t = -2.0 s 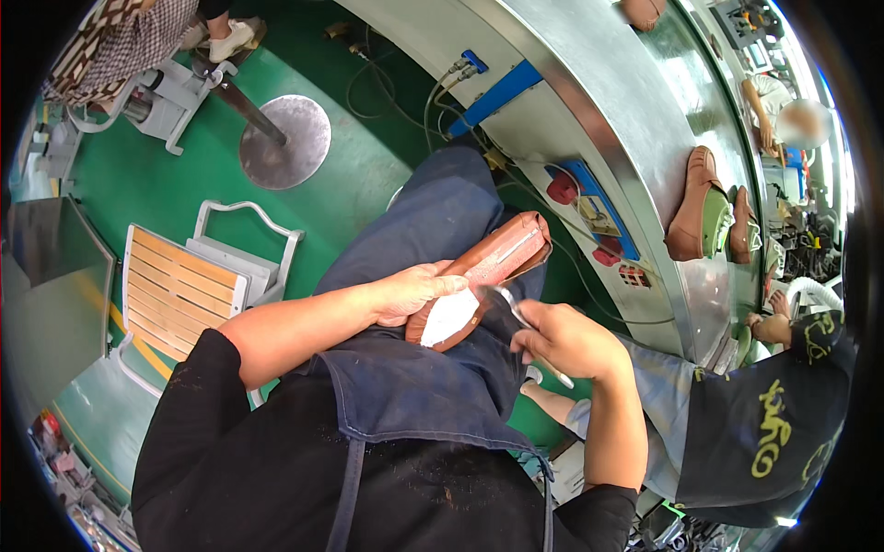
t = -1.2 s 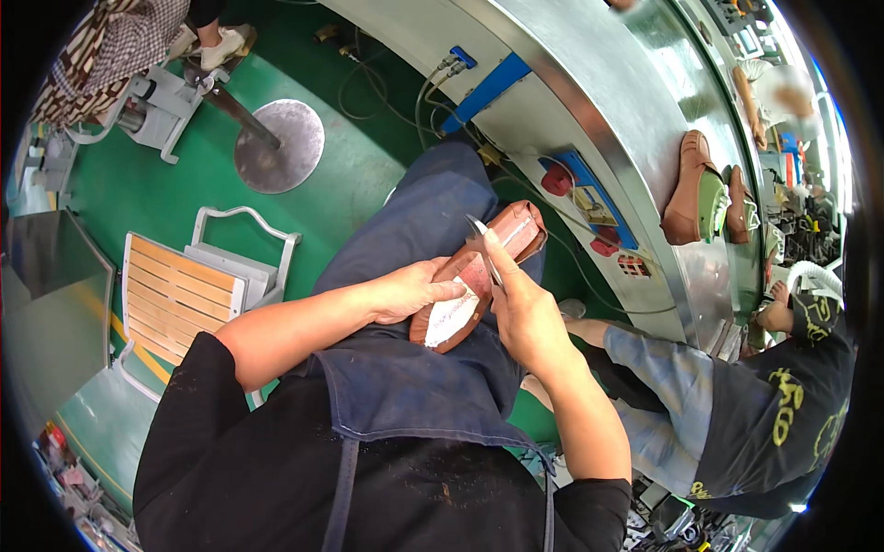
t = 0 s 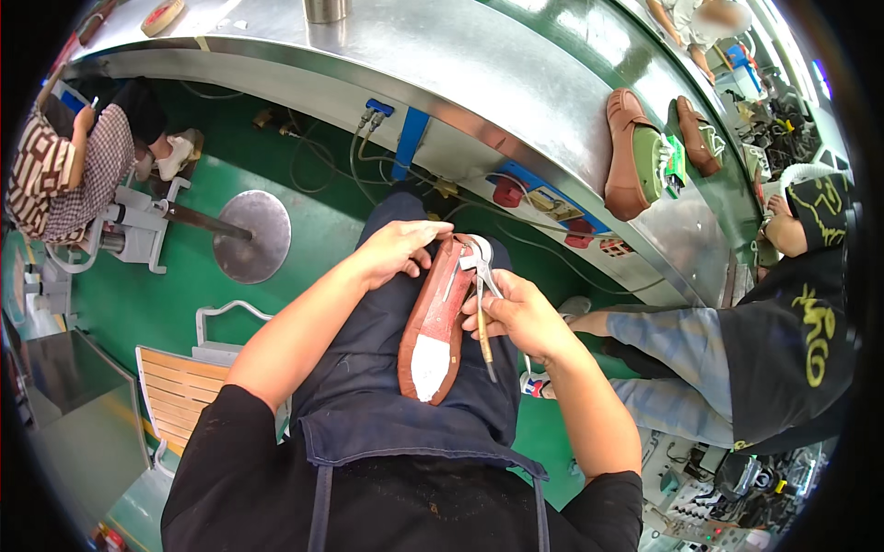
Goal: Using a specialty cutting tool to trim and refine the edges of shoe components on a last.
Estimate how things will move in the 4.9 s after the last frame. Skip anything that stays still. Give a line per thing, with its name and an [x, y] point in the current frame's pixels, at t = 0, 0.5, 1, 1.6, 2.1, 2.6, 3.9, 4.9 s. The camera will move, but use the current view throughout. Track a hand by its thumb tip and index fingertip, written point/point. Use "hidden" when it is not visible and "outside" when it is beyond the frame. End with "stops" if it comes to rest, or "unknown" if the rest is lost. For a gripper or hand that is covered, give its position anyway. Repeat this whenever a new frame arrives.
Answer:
brown leather shoe on a last: [442, 315] [442, 317] [442, 319] [440, 319] [442, 320] [442, 321] [518, 266] [505, 281]
metal lasting pliers: [483, 297] [490, 294] [485, 299] [494, 310] [478, 265] [478, 259] [539, 308] [544, 310]
left hand: [434, 228]/[449, 229] [460, 229]/[478, 234] [460, 232]/[475, 239] [463, 300]/[456, 256] [459, 317]/[450, 284] [461, 316]/[453, 289] [499, 273]/[508, 241] [516, 274]/[507, 263]
right hand: [482, 297]/[470, 287] [492, 296]/[482, 286] [475, 295]/[479, 303] [495, 314]/[480, 317] [475, 268]/[475, 240] [474, 275]/[471, 239] [527, 313]/[530, 305] [529, 316]/[534, 310]

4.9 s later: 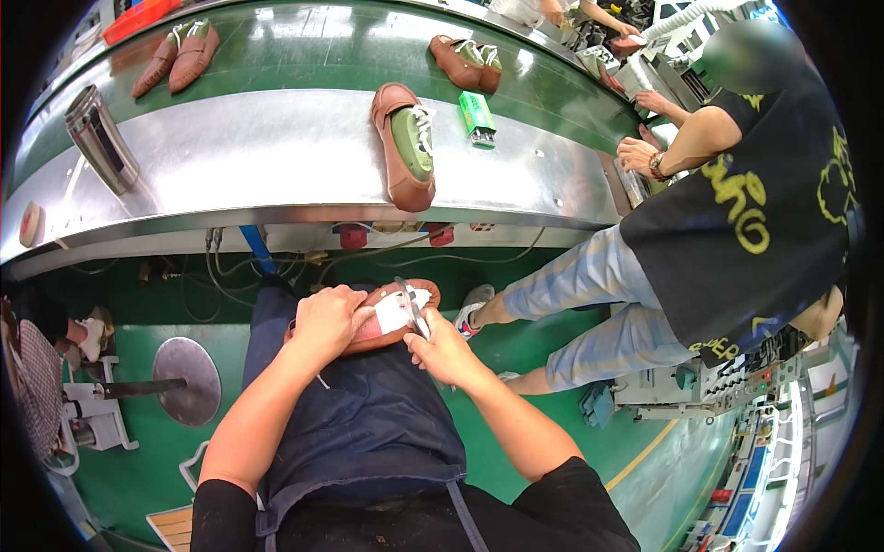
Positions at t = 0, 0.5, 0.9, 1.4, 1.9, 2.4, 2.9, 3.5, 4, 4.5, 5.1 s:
metal lasting pliers: [420, 323] [429, 319] [408, 343] [408, 342] [421, 345] [409, 310] [403, 320] [376, 333] [362, 326] [345, 343] [344, 358]
left hand: [371, 308]/[360, 302] [372, 304]/[362, 292] [362, 353]/[353, 288] [368, 352]/[359, 302] [368, 353]/[367, 307] [364, 348]/[366, 315] [369, 351]/[369, 328] [360, 361]/[351, 334] [337, 356]/[305, 304] [340, 356]/[308, 303] [338, 353]/[310, 311]
right hand: [406, 336]/[412, 328] [415, 332]/[418, 326] [415, 365]/[394, 341] [401, 351]/[401, 354] [425, 353]/[421, 347] [416, 319]/[389, 272] [410, 333]/[389, 291] [385, 342]/[355, 303] [362, 339]/[352, 306] [349, 343]/[339, 323] [340, 359]/[329, 352]

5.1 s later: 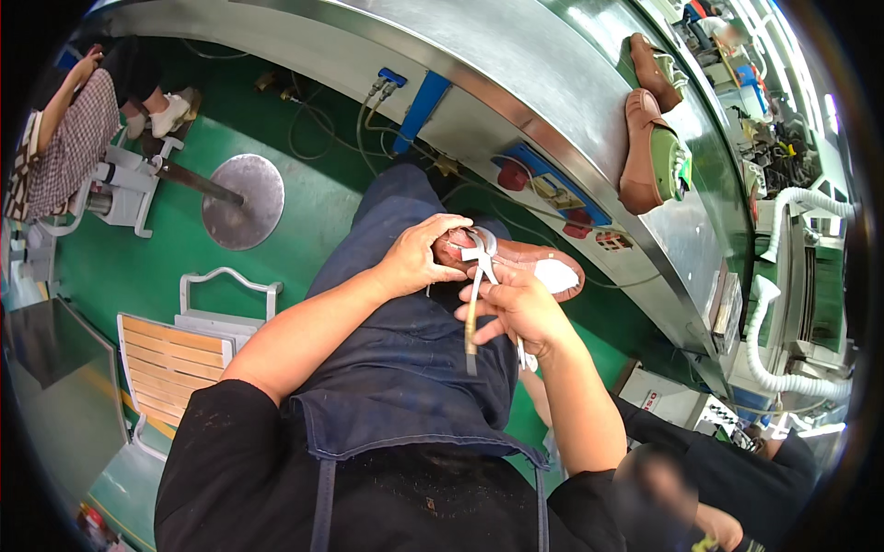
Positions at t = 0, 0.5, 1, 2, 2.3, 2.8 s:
metal lasting pliers: [482, 287] [511, 279] [505, 249] [476, 256] [486, 238] [625, 235]
left hand: [466, 275]/[468, 221] [460, 276]/[469, 230] [460, 276]/[465, 235] [460, 278]/[450, 199] [458, 279]/[447, 195] [464, 276]/[487, 218]
right hand: [482, 286]/[466, 271] [511, 297]/[507, 281] [504, 261]/[518, 201] [485, 266]/[484, 203] [482, 266]/[486, 203] [606, 254]/[634, 228]

